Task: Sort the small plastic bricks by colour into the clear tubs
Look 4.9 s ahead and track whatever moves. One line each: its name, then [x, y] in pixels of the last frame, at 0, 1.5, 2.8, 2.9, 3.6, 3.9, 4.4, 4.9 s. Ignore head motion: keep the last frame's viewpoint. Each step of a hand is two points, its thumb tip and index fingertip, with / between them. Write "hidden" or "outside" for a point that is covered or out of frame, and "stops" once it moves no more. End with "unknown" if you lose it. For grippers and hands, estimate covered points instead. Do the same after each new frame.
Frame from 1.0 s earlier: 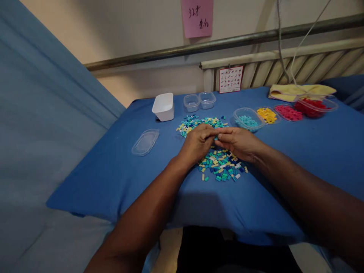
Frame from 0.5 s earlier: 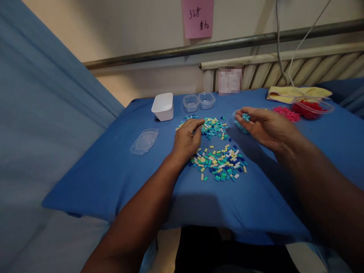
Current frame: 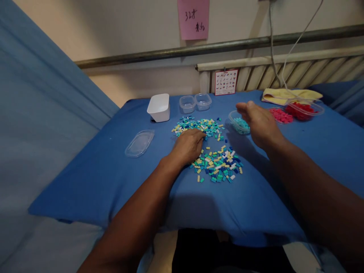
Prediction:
left hand: [202, 138]/[206, 136] [201, 148]/[198, 136] [205, 143]/[206, 144] [204, 142]/[203, 144] [195, 143]/[199, 142] [194, 145]/[198, 145] [198, 146]/[197, 143] [193, 147]/[197, 146]
right hand: [246, 103]/[235, 108] [220, 150]/[214, 141] [221, 143]/[218, 144] [217, 143]/[213, 142] [214, 141]/[210, 140] [213, 143]/[208, 141] [213, 145]/[210, 144] [214, 146]/[212, 147]

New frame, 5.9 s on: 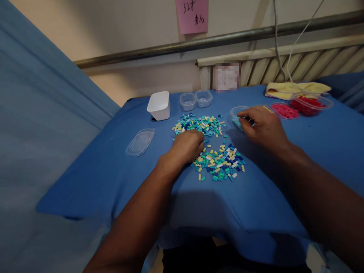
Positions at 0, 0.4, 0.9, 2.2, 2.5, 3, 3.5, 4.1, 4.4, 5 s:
left hand: [200, 143]/[201, 145] [214, 135]/[215, 135] [217, 134]/[223, 130] [182, 137]/[183, 139] [179, 140]/[182, 142] [180, 146]/[185, 146] [186, 142]/[188, 144] [188, 140]/[190, 143] [213, 128]/[214, 130] [220, 127]/[219, 119]
right hand: [241, 121]/[234, 119] [213, 130]/[209, 133] [220, 127]/[221, 124] [217, 149]/[213, 149] [223, 148]/[218, 149] [222, 144]/[217, 146] [220, 144]/[216, 146] stops

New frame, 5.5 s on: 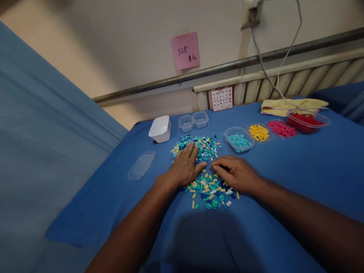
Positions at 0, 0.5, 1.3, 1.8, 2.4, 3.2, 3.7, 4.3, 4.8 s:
left hand: [207, 163]/[198, 147] [214, 163]/[208, 146] [198, 166]/[206, 162] [207, 166]/[208, 163] [213, 168]/[214, 167] [216, 161]/[218, 162] [216, 162]/[218, 164] [218, 163]/[219, 154] [193, 158]/[196, 158]
right hand: [215, 168]/[211, 170] [215, 164]/[211, 152] [228, 165]/[214, 152] [232, 166]/[222, 155] [228, 168]/[224, 169] [219, 160]/[218, 159] [215, 162]/[214, 160] [222, 168]/[211, 165] [246, 139]/[239, 134]

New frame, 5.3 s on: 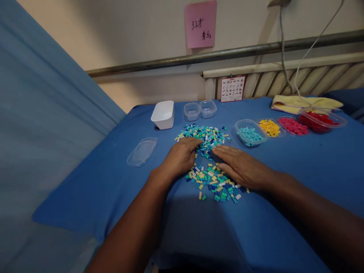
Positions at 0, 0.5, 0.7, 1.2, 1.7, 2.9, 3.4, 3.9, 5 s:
left hand: [194, 150]/[204, 146] [198, 151]/[205, 149] [203, 153]/[208, 152] [203, 158]/[208, 156] [206, 150]/[209, 150] [193, 149]/[198, 150] [196, 153]/[199, 153] [200, 151]/[202, 153] [201, 153]/[205, 151]
right hand: [220, 167]/[210, 156] [224, 165]/[215, 160] [230, 155]/[221, 151] [228, 154]/[221, 153] [226, 157]/[220, 153] [260, 132]/[255, 127] [232, 156]/[227, 154] stops

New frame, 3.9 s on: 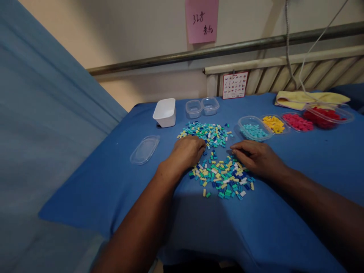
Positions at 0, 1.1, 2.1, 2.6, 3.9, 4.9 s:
left hand: [202, 148]/[204, 150] [204, 151]/[207, 148] [224, 153]/[224, 152] [235, 159]/[232, 151] [207, 148]/[219, 136] [200, 147]/[211, 137]
right hand: [234, 151]/[229, 151] [234, 151]/[229, 150] [228, 150]/[220, 149] [229, 153]/[226, 150] [233, 148]/[220, 136] [233, 153]/[217, 144]

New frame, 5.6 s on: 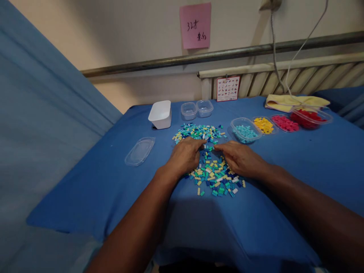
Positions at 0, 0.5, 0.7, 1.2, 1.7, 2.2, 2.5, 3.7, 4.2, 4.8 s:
left hand: [195, 151]/[207, 143] [198, 152]/[208, 147] [196, 151]/[208, 145] [196, 151]/[208, 145] [198, 151]/[200, 151] [198, 153]/[199, 155] [197, 146]/[198, 147] [198, 144]/[200, 145] [200, 145]/[201, 146] [201, 146]/[202, 147]
right hand: [225, 154]/[212, 148] [226, 153]/[212, 145] [227, 152]/[213, 145] [227, 151]/[214, 142] [225, 154]/[213, 149] [223, 147]/[217, 144] [217, 150]/[214, 148] [225, 146]/[222, 146] [233, 130]/[229, 127] [227, 137]/[223, 136]

